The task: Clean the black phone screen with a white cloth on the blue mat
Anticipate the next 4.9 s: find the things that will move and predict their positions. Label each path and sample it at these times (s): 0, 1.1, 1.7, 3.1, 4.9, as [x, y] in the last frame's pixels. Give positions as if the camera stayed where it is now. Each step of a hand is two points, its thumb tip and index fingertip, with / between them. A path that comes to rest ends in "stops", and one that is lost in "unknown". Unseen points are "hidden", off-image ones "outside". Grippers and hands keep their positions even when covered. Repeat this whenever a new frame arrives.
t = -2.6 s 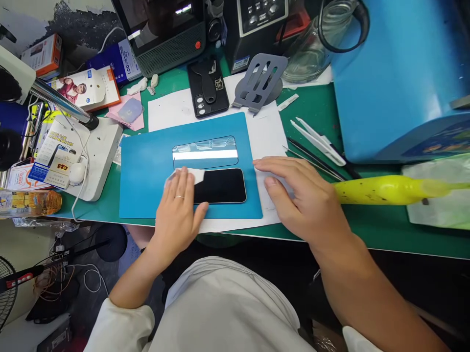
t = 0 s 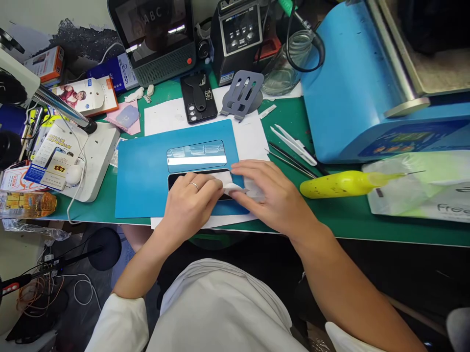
white cleaning cloth: [222, 182] [217, 184] [221, 183] [221, 191] [181, 191]
left hand: [221, 187]/[218, 192] [217, 195]/[214, 192] [221, 194]/[229, 188] [262, 230]/[234, 187] [207, 217]/[191, 183]
right hand: [232, 190]/[227, 179] [229, 197]/[221, 192] [229, 192]/[222, 182] [250, 181]/[233, 157] [257, 287]/[229, 269]

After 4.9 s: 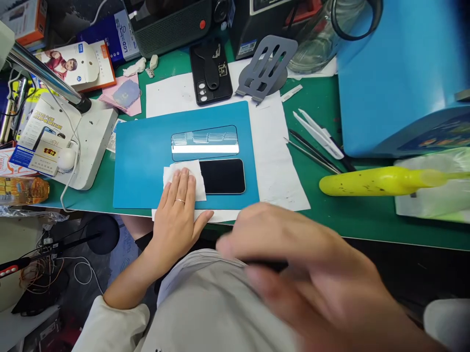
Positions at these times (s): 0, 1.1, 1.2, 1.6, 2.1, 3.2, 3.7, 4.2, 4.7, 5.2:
white cleaning cloth: [184, 181] [198, 184] [198, 187] [193, 178] [182, 175] [176, 175] [186, 182] [186, 187] [177, 182] [177, 178]
left hand: [212, 210]/[195, 173] [229, 218]/[212, 179] [226, 222]/[211, 183] [224, 210]/[206, 173] [205, 201]/[190, 169] [205, 203]/[184, 170] [212, 215]/[198, 178] [213, 216]/[201, 183] [208, 210]/[189, 174] [209, 207]/[189, 169]
right hand: [269, 290]/[240, 271] [234, 192]/[237, 153] [235, 192]/[237, 154] [234, 191]/[236, 154] [236, 190]/[238, 151] [236, 191]/[238, 152] stops

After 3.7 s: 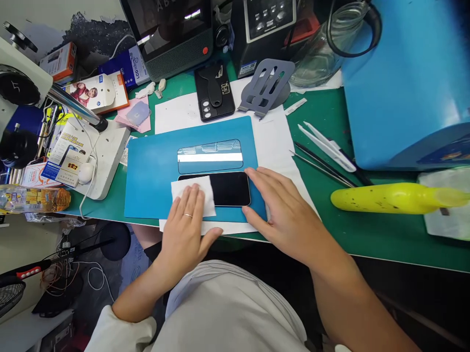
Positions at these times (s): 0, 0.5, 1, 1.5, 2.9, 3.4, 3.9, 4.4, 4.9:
white cleaning cloth: [193, 195] [193, 200] [184, 195] [184, 191] [233, 184] [188, 196] [228, 197] [226, 184] [228, 182]
left hand: [219, 227]/[205, 191] [219, 229]/[208, 195] [214, 223]/[196, 187] [215, 219]/[196, 182] [284, 229]/[249, 180] [218, 234]/[203, 192] [270, 247]/[244, 195] [267, 225]/[241, 181] [266, 226]/[241, 180]
right hand: [244, 205]/[243, 169] [245, 207]/[243, 170] [243, 207]/[242, 169] [242, 208]/[242, 169] [247, 206]/[256, 163] [247, 206]/[253, 163] [257, 203]/[250, 165] [246, 204]/[252, 163] [243, 206]/[248, 166]

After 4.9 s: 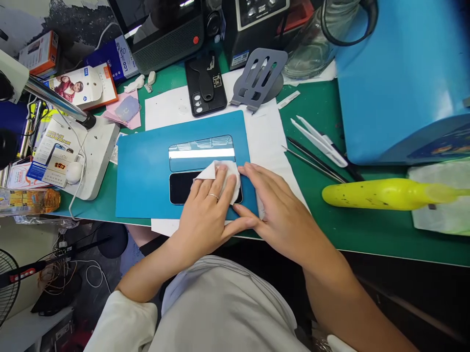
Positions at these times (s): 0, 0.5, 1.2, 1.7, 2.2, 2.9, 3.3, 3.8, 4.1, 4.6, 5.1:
white cleaning cloth: [220, 180] [220, 181] [227, 198] [230, 196] [229, 185] [230, 197] [220, 202] [191, 199] [175, 191] [172, 186] [177, 187]
left hand: [257, 225]/[233, 178] [255, 225]/[233, 179] [275, 257]/[239, 194] [278, 252]/[243, 194] [282, 250]/[241, 182] [281, 259]/[243, 191] [266, 264]/[231, 197] [235, 252]/[202, 193] [214, 234]/[184, 184] [208, 225]/[185, 179] [207, 218]/[187, 177]
right hand: [235, 204]/[238, 164] [235, 203]/[240, 161] [249, 203]/[254, 154] [257, 198]/[255, 153] [259, 196]/[256, 153] [256, 198]/[251, 157] [256, 198]/[253, 157] [254, 200]/[264, 154] [244, 204]/[263, 155] [239, 207]/[259, 156] [238, 207]/[250, 158]

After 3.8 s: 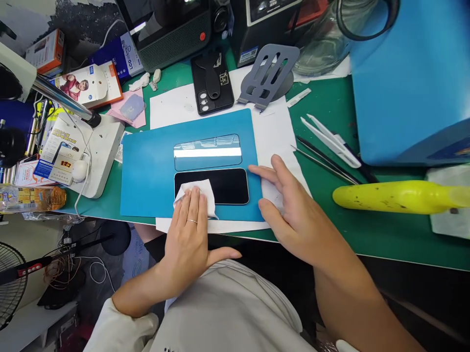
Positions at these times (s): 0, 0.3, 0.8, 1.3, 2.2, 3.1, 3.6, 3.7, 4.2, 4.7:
white cleaning cloth: [195, 198] [180, 189] [177, 184] [182, 185] [229, 181] [188, 199] [205, 196] [200, 198] [219, 198] [220, 196]
left hand: [241, 251]/[207, 191] [219, 233]/[189, 182] [213, 224]/[190, 177] [212, 216]/[192, 175] [279, 231]/[242, 175] [215, 235]/[205, 196] [232, 233]/[224, 195] [224, 231]/[219, 195] [243, 239]/[236, 201] [242, 238]/[239, 201]
right hand: [260, 199]/[273, 152] [250, 203]/[272, 153] [245, 206]/[268, 153] [244, 206]/[258, 156] [266, 196]/[267, 152] [258, 198]/[254, 158] [262, 198]/[264, 156] [263, 198]/[262, 156] [262, 198]/[257, 158] [261, 198]/[256, 157]

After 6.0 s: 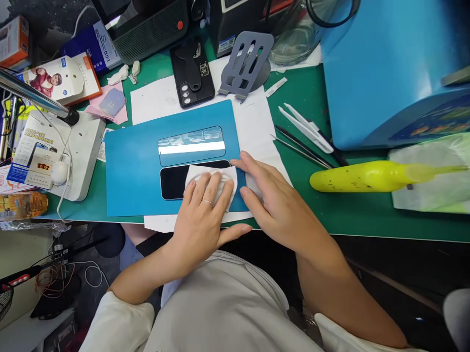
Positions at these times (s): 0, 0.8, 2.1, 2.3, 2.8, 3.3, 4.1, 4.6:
white cleaning cloth: [211, 184] [170, 185] [217, 182] [187, 184] [172, 182] [217, 184] [192, 182] [202, 188]
left hand: [254, 227]/[233, 183] [199, 210]/[181, 177] [250, 216]/[231, 178] [218, 213]/[200, 179] [211, 209]/[186, 173] [261, 239]/[234, 182] [233, 222]/[203, 175] [241, 249]/[216, 185]
right hand: [245, 189]/[238, 148] [234, 198]/[226, 163] [238, 190]/[230, 162] [234, 192]/[226, 163] [233, 194]/[221, 164] [241, 190]/[233, 159] [237, 192]/[225, 163] [233, 196]/[223, 168]

